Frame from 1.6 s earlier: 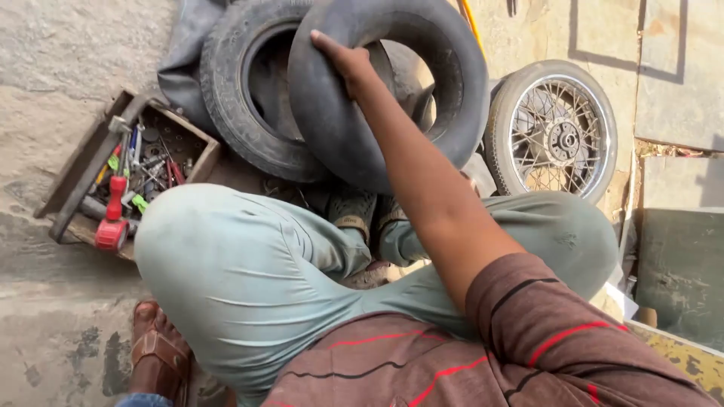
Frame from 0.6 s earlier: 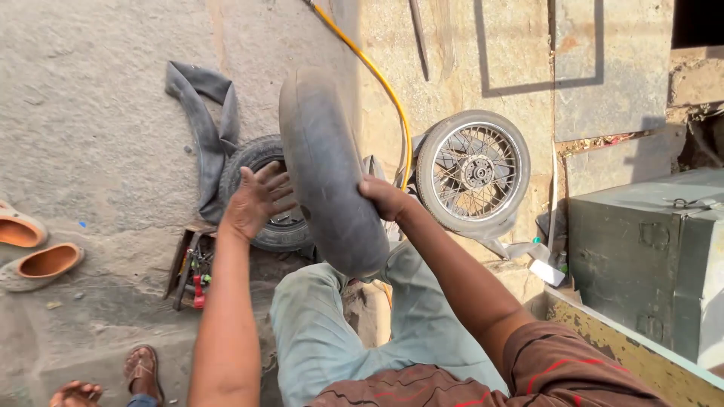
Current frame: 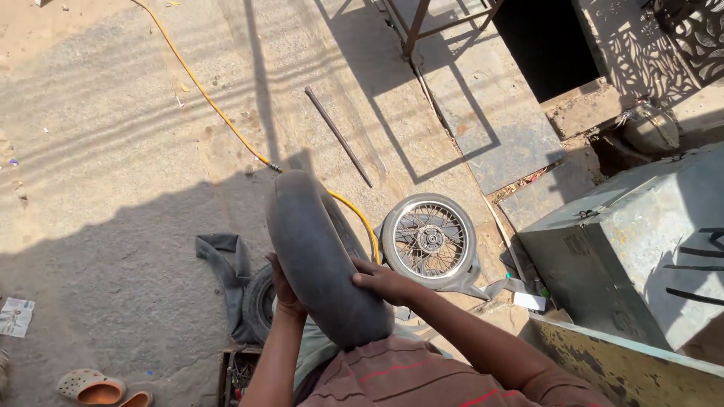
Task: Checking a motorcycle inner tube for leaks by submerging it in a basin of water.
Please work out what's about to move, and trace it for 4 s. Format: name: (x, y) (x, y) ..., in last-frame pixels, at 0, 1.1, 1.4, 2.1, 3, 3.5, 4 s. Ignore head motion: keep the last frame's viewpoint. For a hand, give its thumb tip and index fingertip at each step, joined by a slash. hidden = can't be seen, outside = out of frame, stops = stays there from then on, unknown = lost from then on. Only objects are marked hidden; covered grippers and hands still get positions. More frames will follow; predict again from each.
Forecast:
inflated black inner tube: (326, 258) (355, 150) (336, 56) outside outside outside outside
left hand: (268, 255)/(304, 237) (325, 147)/(332, 142) (270, 29)/(283, 40) outside outside outside outside
right hand: (352, 280)/(338, 266) (427, 183)/(400, 196) (434, 52)/(416, 68) outside outside outside outside

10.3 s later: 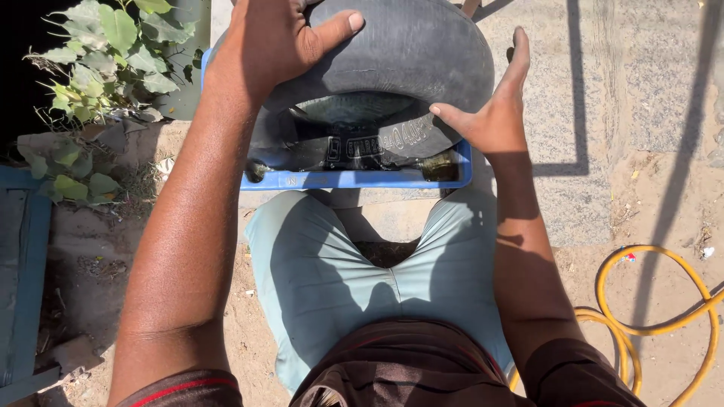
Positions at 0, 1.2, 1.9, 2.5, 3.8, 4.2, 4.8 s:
inflated black inner tube: (364, 79) (364, 72) (357, 70) (358, 67) (365, 70) (330, 68) (336, 72)
left hand: (355, 24)/outside (325, 32)/outside (341, 25)/outside unknown
right hand: (431, 106)/(518, 32) (430, 102)/(487, 24) (384, 84)/outside (425, 94)/(494, 37) (412, 88)/(480, 13) (431, 110)/(481, 65) (389, 93)/outside

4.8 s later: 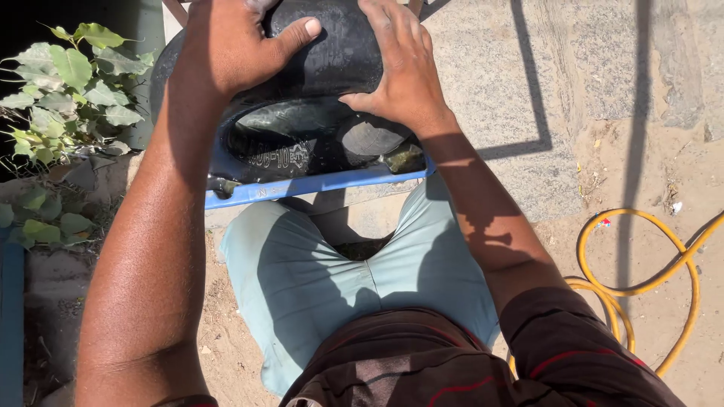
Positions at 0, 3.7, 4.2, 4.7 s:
inflated black inner tube: (292, 85) (311, 95) (311, 83) (312, 82)
right hand: (347, 99)/(364, 3) (383, 105)/(431, 41) (352, 138)/(347, 120) (322, 113)/(316, 104)

